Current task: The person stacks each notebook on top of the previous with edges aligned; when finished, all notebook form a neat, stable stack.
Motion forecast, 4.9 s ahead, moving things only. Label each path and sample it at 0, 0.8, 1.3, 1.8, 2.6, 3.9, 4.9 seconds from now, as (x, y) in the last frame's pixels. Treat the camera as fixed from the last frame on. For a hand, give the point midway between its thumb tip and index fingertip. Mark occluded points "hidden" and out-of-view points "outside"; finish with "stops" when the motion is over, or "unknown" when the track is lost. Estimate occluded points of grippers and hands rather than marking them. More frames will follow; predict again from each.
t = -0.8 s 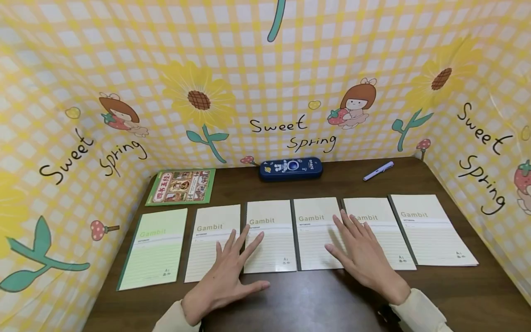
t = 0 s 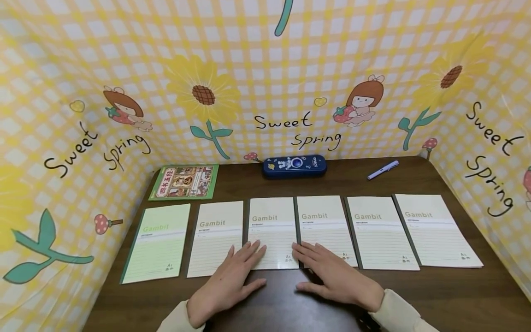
cream Gambit notebook: (273, 232) (272, 243) (272, 243) (272, 243) (271, 242) (281, 242) (320, 232)
left hand: (258, 261) (260, 277) (244, 264) (232, 264) (228, 264) (246, 272) (283, 257)
right hand: (285, 266) (284, 282) (295, 264) (299, 265) (295, 268) (299, 262) (334, 252)

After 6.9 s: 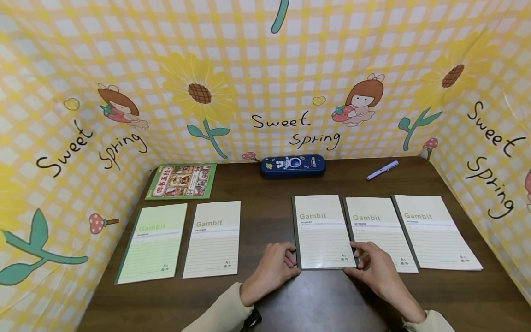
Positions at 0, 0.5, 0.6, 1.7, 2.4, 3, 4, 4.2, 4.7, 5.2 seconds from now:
cream Gambit notebook: (212, 238) (212, 238) (212, 238) (212, 238) (212, 238) (213, 238) (247, 236) stops
left hand: (289, 259) (290, 260) (289, 260) (235, 254) (193, 260) (199, 271) (234, 280) (233, 277) (219, 257) (206, 257)
right hand: (337, 256) (334, 253) (332, 253) (273, 259) (225, 270) (216, 279) (250, 273) (250, 273) (261, 255) (267, 252)

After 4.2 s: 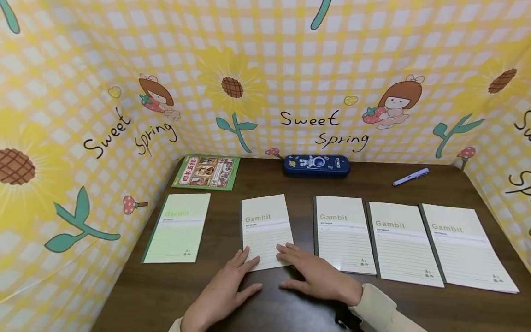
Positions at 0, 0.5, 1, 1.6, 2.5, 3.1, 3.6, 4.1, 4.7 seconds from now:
cream Gambit notebook: (268, 231) (267, 232) (268, 233) (266, 244) (293, 240) (318, 236) (334, 235) (343, 233) (344, 233)
left hand: (253, 269) (240, 249) (228, 247) (229, 260) (257, 257) (283, 251) (298, 248) (310, 248) (311, 251)
right hand: (270, 267) (282, 251) (287, 248) (288, 249) (311, 253) (334, 252) (349, 252) (360, 248) (355, 249)

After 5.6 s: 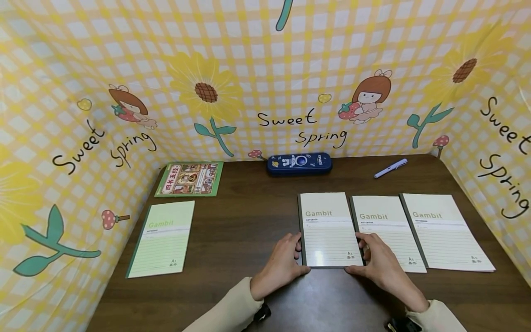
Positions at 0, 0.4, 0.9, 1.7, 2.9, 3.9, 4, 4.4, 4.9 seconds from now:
cream Gambit notebook: (387, 232) (387, 232) (387, 232) (387, 232) (387, 232) (386, 238) (387, 240) (389, 246) (389, 247)
left hand: (298, 253) (297, 251) (297, 249) (304, 245) (357, 276) (359, 290) (359, 293) (365, 302) (360, 281)
right hand: (339, 251) (339, 251) (339, 249) (349, 239) (384, 252) (385, 266) (385, 268) (389, 272) (408, 265)

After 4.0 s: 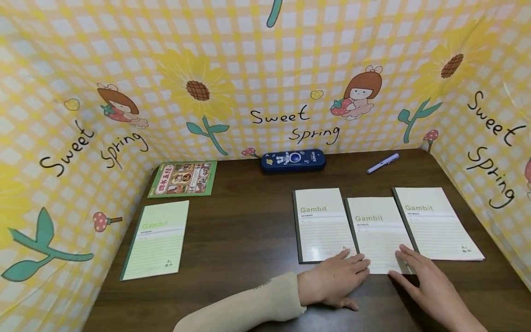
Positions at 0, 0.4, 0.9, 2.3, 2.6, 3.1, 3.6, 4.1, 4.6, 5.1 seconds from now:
cream Gambit notebook: (381, 234) (383, 240) (382, 240) (385, 243) (388, 243) (392, 241) (377, 235) (348, 228) (330, 225) (324, 223)
left hand: (354, 287) (360, 295) (355, 274) (353, 264) (355, 266) (355, 266) (341, 261) (316, 255) (298, 251) (292, 249)
right hand: (380, 261) (383, 265) (401, 258) (408, 267) (414, 266) (419, 263) (400, 261) (371, 251) (351, 246) (343, 245)

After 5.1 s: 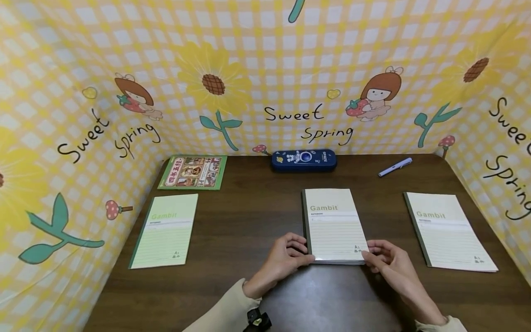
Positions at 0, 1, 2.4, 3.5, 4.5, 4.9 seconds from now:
left hand: (301, 249) (299, 247) (330, 246) (396, 270) (423, 279) (417, 279)
right hand: (352, 247) (345, 251) (373, 240) (439, 251) (456, 263) (446, 265)

